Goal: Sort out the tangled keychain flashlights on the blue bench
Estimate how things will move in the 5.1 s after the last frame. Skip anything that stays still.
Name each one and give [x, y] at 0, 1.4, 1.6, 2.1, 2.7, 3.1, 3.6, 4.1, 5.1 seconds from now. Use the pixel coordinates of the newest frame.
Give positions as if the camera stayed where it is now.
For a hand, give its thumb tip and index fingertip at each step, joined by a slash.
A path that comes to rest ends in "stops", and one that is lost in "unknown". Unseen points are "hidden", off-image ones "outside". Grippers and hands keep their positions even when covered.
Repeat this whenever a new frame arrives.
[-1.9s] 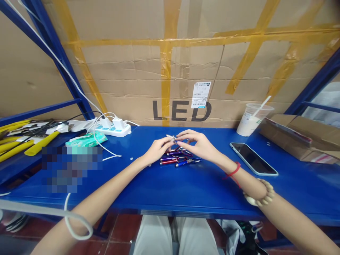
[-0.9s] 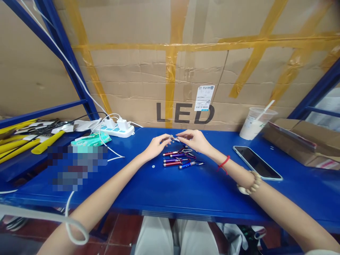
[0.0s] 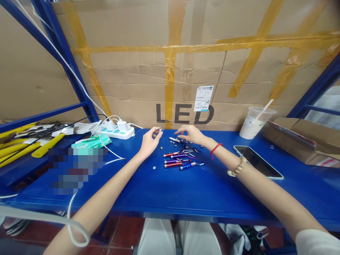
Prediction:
silver keychain flashlight: [158, 132] [177, 145] [178, 149] [179, 147] [178, 151] [177, 148] [178, 150] [179, 150] [171, 139]
left hand: [163, 132]/[163, 131] [179, 146]/[183, 144] [179, 149]/[184, 149] [181, 148]/[185, 147] [179, 152]/[183, 150] [179, 148]/[183, 146] [181, 150]/[184, 150] [181, 151]/[186, 148] [174, 138]/[175, 145]
right hand: [176, 137]/[173, 136] [182, 143]/[183, 145] [185, 145]/[185, 149] [184, 146]/[184, 147] [181, 150]/[184, 153] [183, 147]/[184, 147] [187, 148]/[185, 150] [185, 148]/[185, 152] [196, 152]/[195, 151]

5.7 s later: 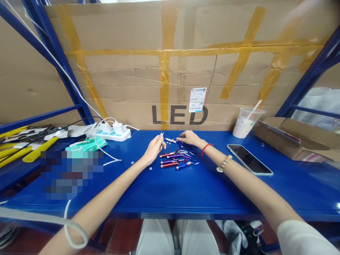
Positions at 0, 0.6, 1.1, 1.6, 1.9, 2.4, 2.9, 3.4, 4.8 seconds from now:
silver keychain flashlight: [161, 137] [161, 137] [162, 139] [165, 142] [167, 143] [164, 141] [165, 142] [172, 147] [167, 152]
flashlight end cap with metal clip: [180, 138] [183, 137] [174, 143] [175, 147] [176, 148] [176, 150] [175, 150] [179, 139] [176, 150]
left hand: [164, 133]/[163, 143] [168, 134]/[166, 142] [171, 140]/[166, 144] [174, 144]/[169, 145] [176, 144]/[171, 146] [176, 144]/[170, 143] [175, 145]/[170, 145] [176, 148]/[177, 149] [153, 133]/[155, 131]
right hand: [179, 139]/[179, 138] [183, 136]/[179, 135] [174, 142]/[174, 145] [175, 151]/[172, 143] [176, 152]/[173, 146] [174, 153]/[173, 146] [176, 154]/[178, 159] [181, 142]/[178, 144] [164, 141]/[160, 138]

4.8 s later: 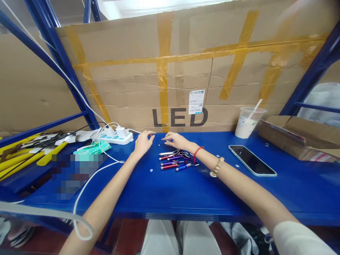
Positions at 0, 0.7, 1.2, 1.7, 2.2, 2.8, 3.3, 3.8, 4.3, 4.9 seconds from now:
silver keychain flashlight: hidden [170, 141] [171, 144] [170, 139] [160, 132] [163, 137] [169, 141] [167, 141] [163, 144] [166, 144]
left hand: [153, 136]/[156, 134] [173, 143]/[174, 144] [175, 144]/[177, 143] [172, 141]/[175, 138] [163, 134]/[163, 130] [165, 139]/[168, 137] [172, 144]/[177, 140] [169, 141]/[172, 140] [168, 146]/[169, 145] [173, 149]/[174, 145]
right hand: [165, 143]/[161, 141] [181, 137]/[182, 137] [179, 140]/[177, 139] [177, 138]/[177, 137] [170, 146]/[170, 147] [172, 135]/[173, 134] [176, 141]/[175, 141] [181, 134]/[182, 133] [179, 141]/[178, 142] [173, 145]/[172, 147]

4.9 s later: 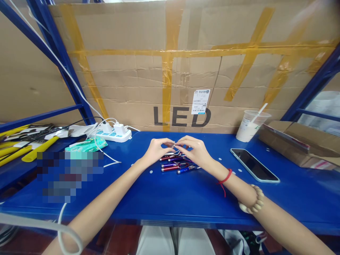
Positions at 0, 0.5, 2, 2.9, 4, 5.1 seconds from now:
silver keychain flashlight: [169, 145] [165, 141] [160, 138] [166, 144] [171, 144] [174, 150]
left hand: [176, 150]/[176, 146] [170, 143]/[170, 141] [164, 141]/[165, 138] [173, 148]/[172, 144] [176, 145]/[178, 144] [180, 150]/[183, 149]
right hand: [176, 146]/[174, 148] [174, 139]/[173, 137] [173, 141]/[172, 139] [172, 143]/[171, 145] [188, 144]/[187, 141] [182, 147]/[183, 149]

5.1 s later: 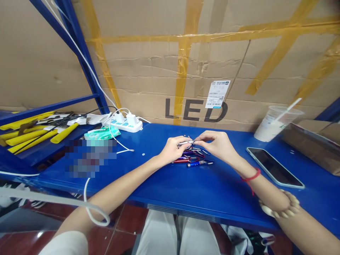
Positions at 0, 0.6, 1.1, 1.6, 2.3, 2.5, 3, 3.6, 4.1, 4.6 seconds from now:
silver keychain flashlight: [185, 143] [184, 142] [187, 145] [187, 142] [176, 130] [178, 134] [178, 136] [172, 137] [178, 136] [179, 138]
flashlight end cap with metal clip: hidden hidden hidden hidden hidden hidden hidden [194, 149] [192, 140] [189, 145]
left hand: [191, 143]/[194, 143] [189, 143]/[192, 142] [191, 147]/[191, 147] [191, 141]/[190, 142] [177, 128]/[178, 134] [178, 130]/[183, 139] [181, 131]/[183, 140] [180, 144]/[175, 141] [190, 135]/[186, 142] [190, 139]/[181, 143]
right hand: [194, 141]/[195, 143] [193, 143]/[193, 141] [196, 142]/[195, 145] [196, 138]/[193, 138] [205, 150]/[204, 147] [204, 152]/[202, 149] [208, 149]/[205, 149] [195, 151]/[196, 150] [195, 140]/[192, 138] [190, 148]/[190, 152]

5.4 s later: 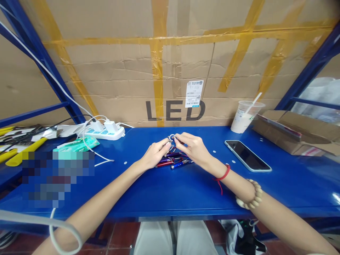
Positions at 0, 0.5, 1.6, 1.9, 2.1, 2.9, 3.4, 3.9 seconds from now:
blue keychain flashlight: hidden hidden [175, 139] [167, 133] [165, 135] [169, 137] [169, 138] [153, 129]
flashlight end cap with metal clip: [172, 137] [171, 137] [169, 147] stops
left hand: [171, 143]/[174, 146] [169, 140]/[171, 144] [177, 140]/[178, 140] [170, 131]/[167, 132] [164, 135]/[159, 134] [167, 138]/[170, 132] [171, 141]/[174, 138] [157, 132]/[157, 130]
right hand: [175, 140]/[172, 142] [174, 140]/[171, 141] [188, 142]/[187, 142] [187, 136]/[185, 136] [179, 136]/[178, 137] [176, 135]/[174, 137] [172, 136]/[172, 137] [169, 137]/[168, 137]

